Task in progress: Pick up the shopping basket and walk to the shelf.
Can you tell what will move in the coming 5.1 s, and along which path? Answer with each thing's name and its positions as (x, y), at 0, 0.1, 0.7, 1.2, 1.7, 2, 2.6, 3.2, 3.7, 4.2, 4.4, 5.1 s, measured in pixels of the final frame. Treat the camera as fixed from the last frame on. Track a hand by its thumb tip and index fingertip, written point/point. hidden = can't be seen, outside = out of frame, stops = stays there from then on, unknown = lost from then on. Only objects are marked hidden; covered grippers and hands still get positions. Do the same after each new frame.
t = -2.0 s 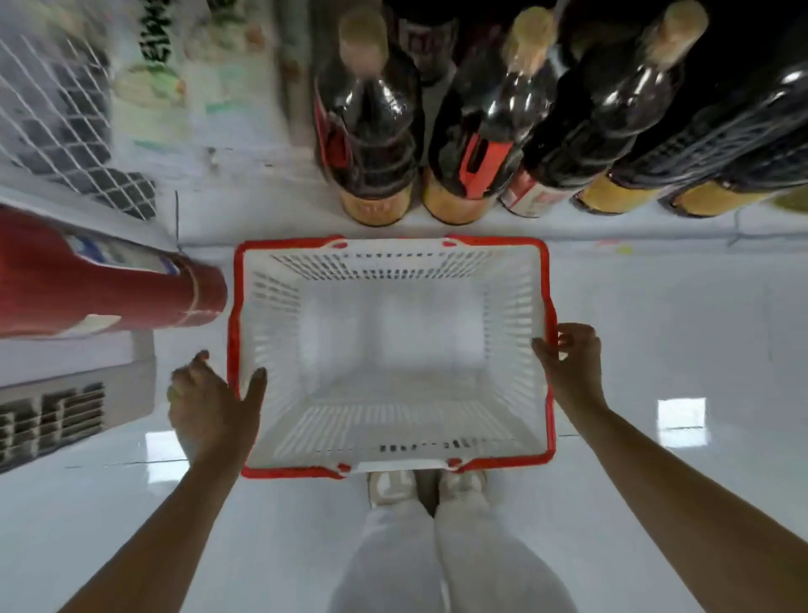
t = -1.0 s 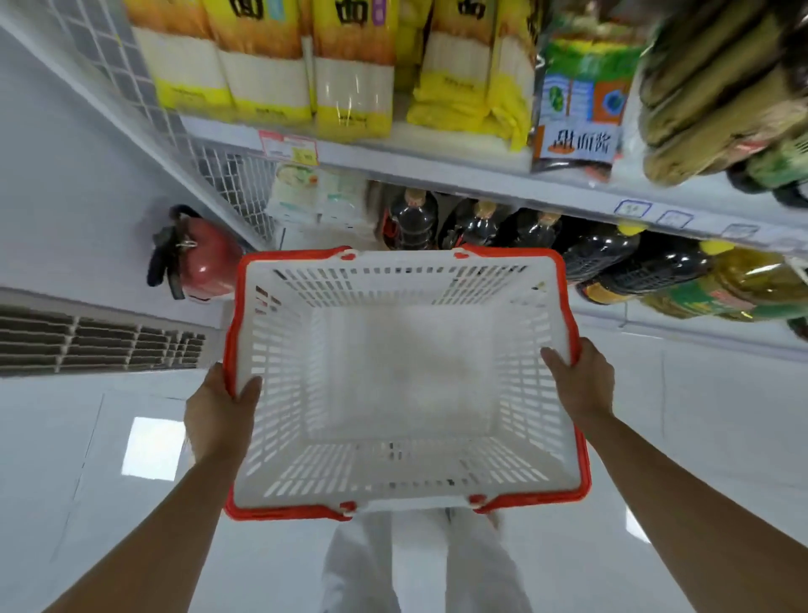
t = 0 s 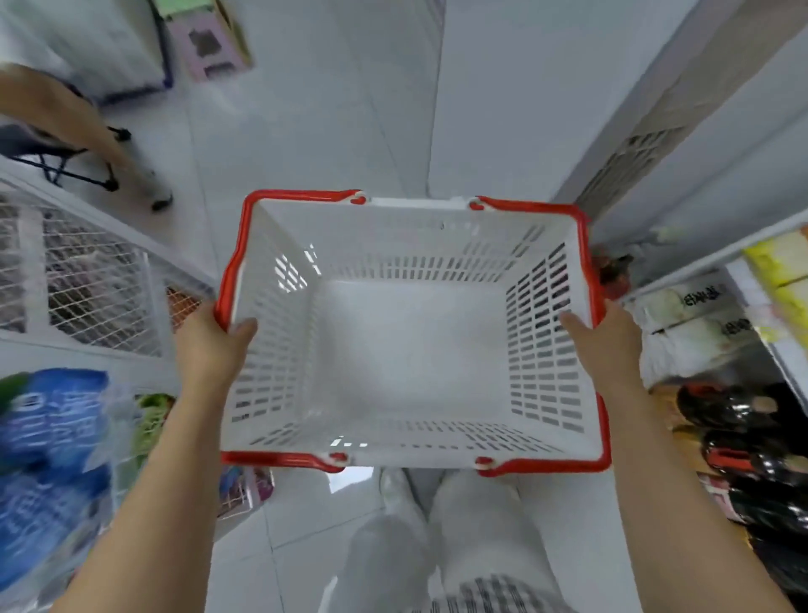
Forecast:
white shopping basket with red handles: (412, 339) (385, 305) (292, 66) outside outside outside outside outside outside outside outside outside
left hand: (251, 317)/(236, 320) (212, 292)/(198, 295) (122, 58)/(109, 63) outside outside outside outside outside outside outside outside outside
right hand: (561, 310)/(577, 305) (534, 262)/(551, 258) outside outside outside outside outside outside outside outside outside outside

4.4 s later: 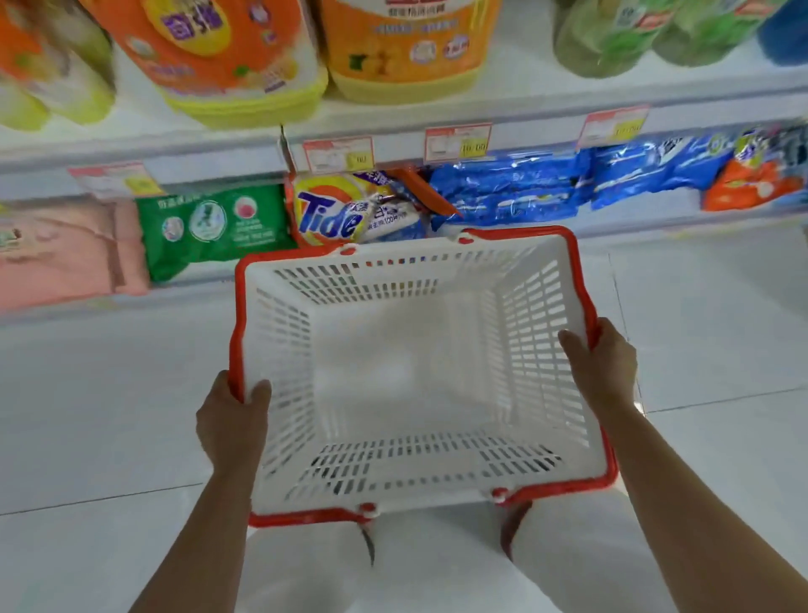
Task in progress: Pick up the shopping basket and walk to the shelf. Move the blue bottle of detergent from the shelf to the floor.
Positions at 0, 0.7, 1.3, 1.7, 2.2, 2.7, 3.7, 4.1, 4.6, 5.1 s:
white shopping basket with red handles: (414, 373) (422, 357) (402, 301) stops
blue detergent pump bottle: (788, 35) (788, 35) (788, 35) (788, 35) (788, 35) outside outside outside outside outside
left hand: (261, 383)/(247, 390) (308, 365)/(297, 371) (577, 170)/(614, 100) (589, 157)/(611, 84) (668, 137)/(741, 46) (692, 119)/(753, 30) (699, 93)/(751, 15) (713, 93)/(745, 13) (761, 94)/(777, 11) outside
right hand: (565, 333)/(577, 341) (544, 315)/(553, 319) (743, 64)/(789, 16) (701, 103)/(724, 64) outside outside outside outside outside outside

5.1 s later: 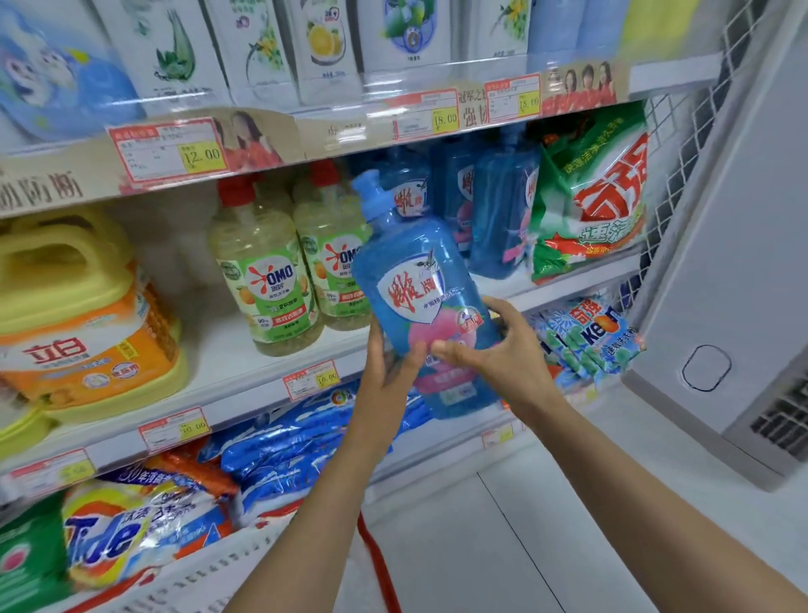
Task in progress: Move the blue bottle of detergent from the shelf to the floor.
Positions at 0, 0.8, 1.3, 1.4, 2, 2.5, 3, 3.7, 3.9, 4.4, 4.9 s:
blue detergent pump bottle: (425, 310) (444, 389) (427, 379) (436, 380) (445, 388) (458, 390) (466, 386) (464, 428) (460, 442) (480, 489) (499, 572)
left hand: (421, 346)/(398, 303) (446, 441)/(408, 380) (460, 454)/(397, 381) (453, 457)/(408, 390) (435, 420)/(430, 407) (469, 424)/(445, 397) (427, 404)/(433, 389) (459, 424)/(437, 407) (462, 445)/(427, 410) (507, 516)/(461, 463) (510, 580)/(485, 547)
right hand: (431, 344)/(469, 297) (471, 413)/(460, 394) (490, 379)/(470, 370) (481, 382)/(458, 379) (507, 388)/(491, 362) (493, 368)/(501, 338) (482, 379)/(476, 359) (490, 450)/(489, 382) (494, 392)/(482, 375) (493, 441)/(501, 434) (507, 545)/(507, 529)

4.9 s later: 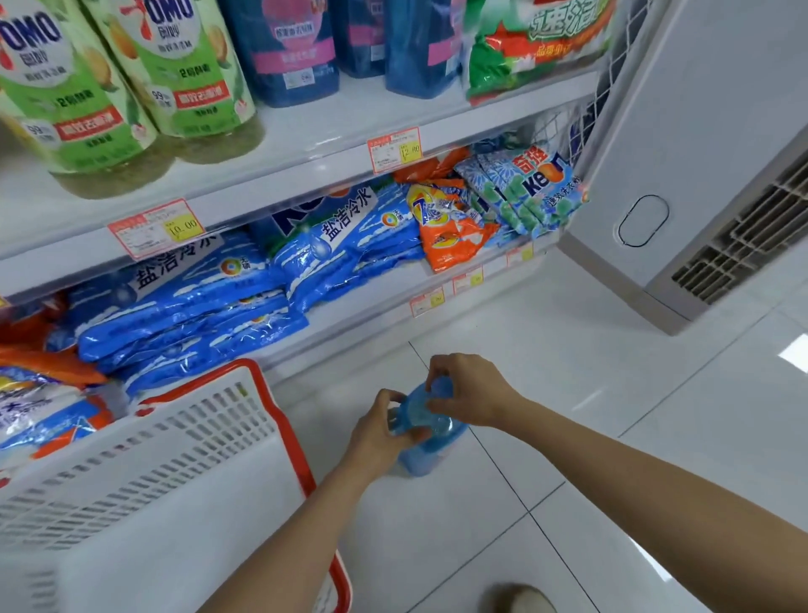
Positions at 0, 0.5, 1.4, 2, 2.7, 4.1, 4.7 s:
blue detergent pump bottle: (425, 38) (425, 38) outside outside outside (401, 168) (408, 222)
left hand: (432, 432)/(408, 406) (382, 311)/(376, 287) (361, 160)/(350, 118) (359, 175)/(352, 120) (366, 7)/outside (412, 254)/(349, 179) (392, 261)/(359, 210)
right hand: (427, 401)/(429, 387) (395, 365)/(412, 359) (398, 34)/(457, 13) (365, 31)/(413, 13) outside/(395, 33) (454, 121)/(422, 132) (453, 151)/(456, 131)

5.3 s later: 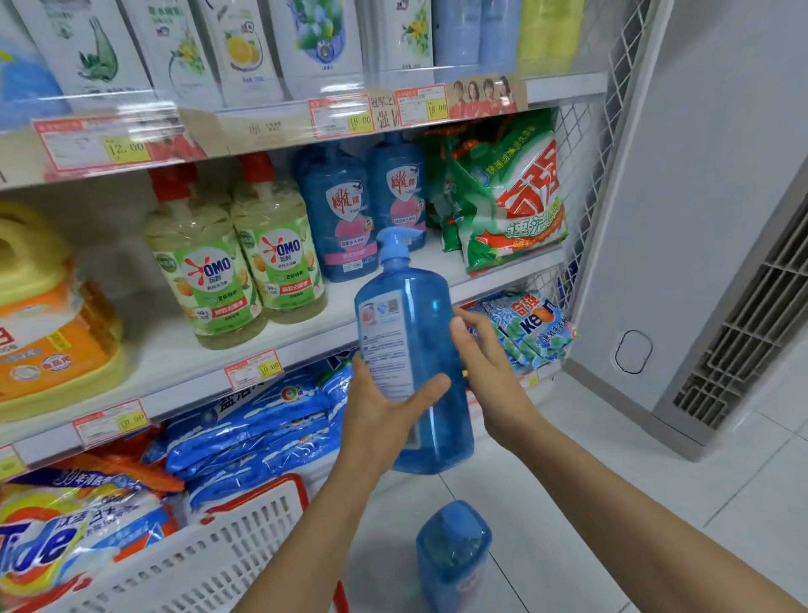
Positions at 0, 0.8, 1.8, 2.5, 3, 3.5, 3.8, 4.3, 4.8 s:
blue detergent pump bottle: (414, 364) (448, 385) (525, 496) (510, 524) (515, 516) stops
blue detergent pump bottle: (338, 215) (338, 215) (338, 215) (338, 215) (338, 215) (340, 217) (347, 216) (365, 246) (388, 357)
left hand: (449, 373)/(395, 345) (472, 384)/(428, 354) (534, 480)/(513, 466) (473, 465)/(472, 459) (343, 332)/(336, 299) (339, 345)/(337, 300) (338, 344)/(337, 299) (341, 275)/(331, 267) (364, 356)/(368, 361)
right hand: (451, 324)/(442, 317) (502, 273)/(478, 277) (524, 428)/(529, 434) (497, 471)/(511, 480) (383, 256)/(394, 242) (329, 244)/(363, 228) (333, 232)/(373, 225) (362, 249)/(362, 262) (395, 344)/(377, 356)

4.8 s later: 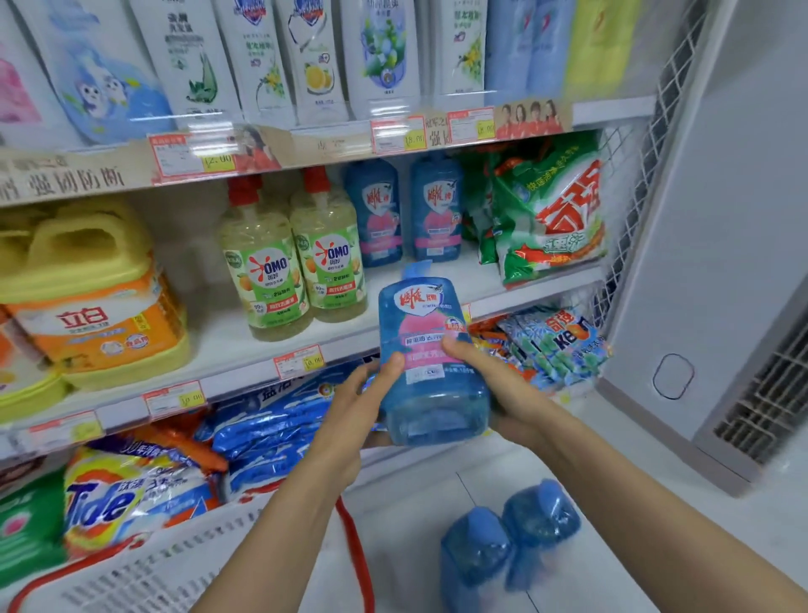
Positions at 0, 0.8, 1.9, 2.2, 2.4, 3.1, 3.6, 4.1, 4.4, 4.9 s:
blue detergent pump bottle: (429, 356) (433, 358) (466, 365) (460, 361) (463, 354) (456, 384) (437, 409) (439, 443) (448, 482) (440, 494)
left hand: (408, 353)/(409, 360) (439, 423)/(410, 356) (469, 414)/(424, 351) (460, 391)/(432, 351) (496, 414)/(441, 341) (459, 379)/(422, 334) (449, 425)/(407, 377) (428, 426)/(423, 408) (442, 484)/(433, 461) (430, 487)/(423, 467)
right hand: (436, 345)/(417, 356) (479, 310)/(449, 324) (486, 325)/(481, 322) (467, 340)/(476, 321) (472, 333)/(490, 308) (456, 345)/(486, 312) (448, 306)/(445, 286) (432, 409)/(441, 389) (443, 458)/(449, 440) (435, 486)/(436, 462)

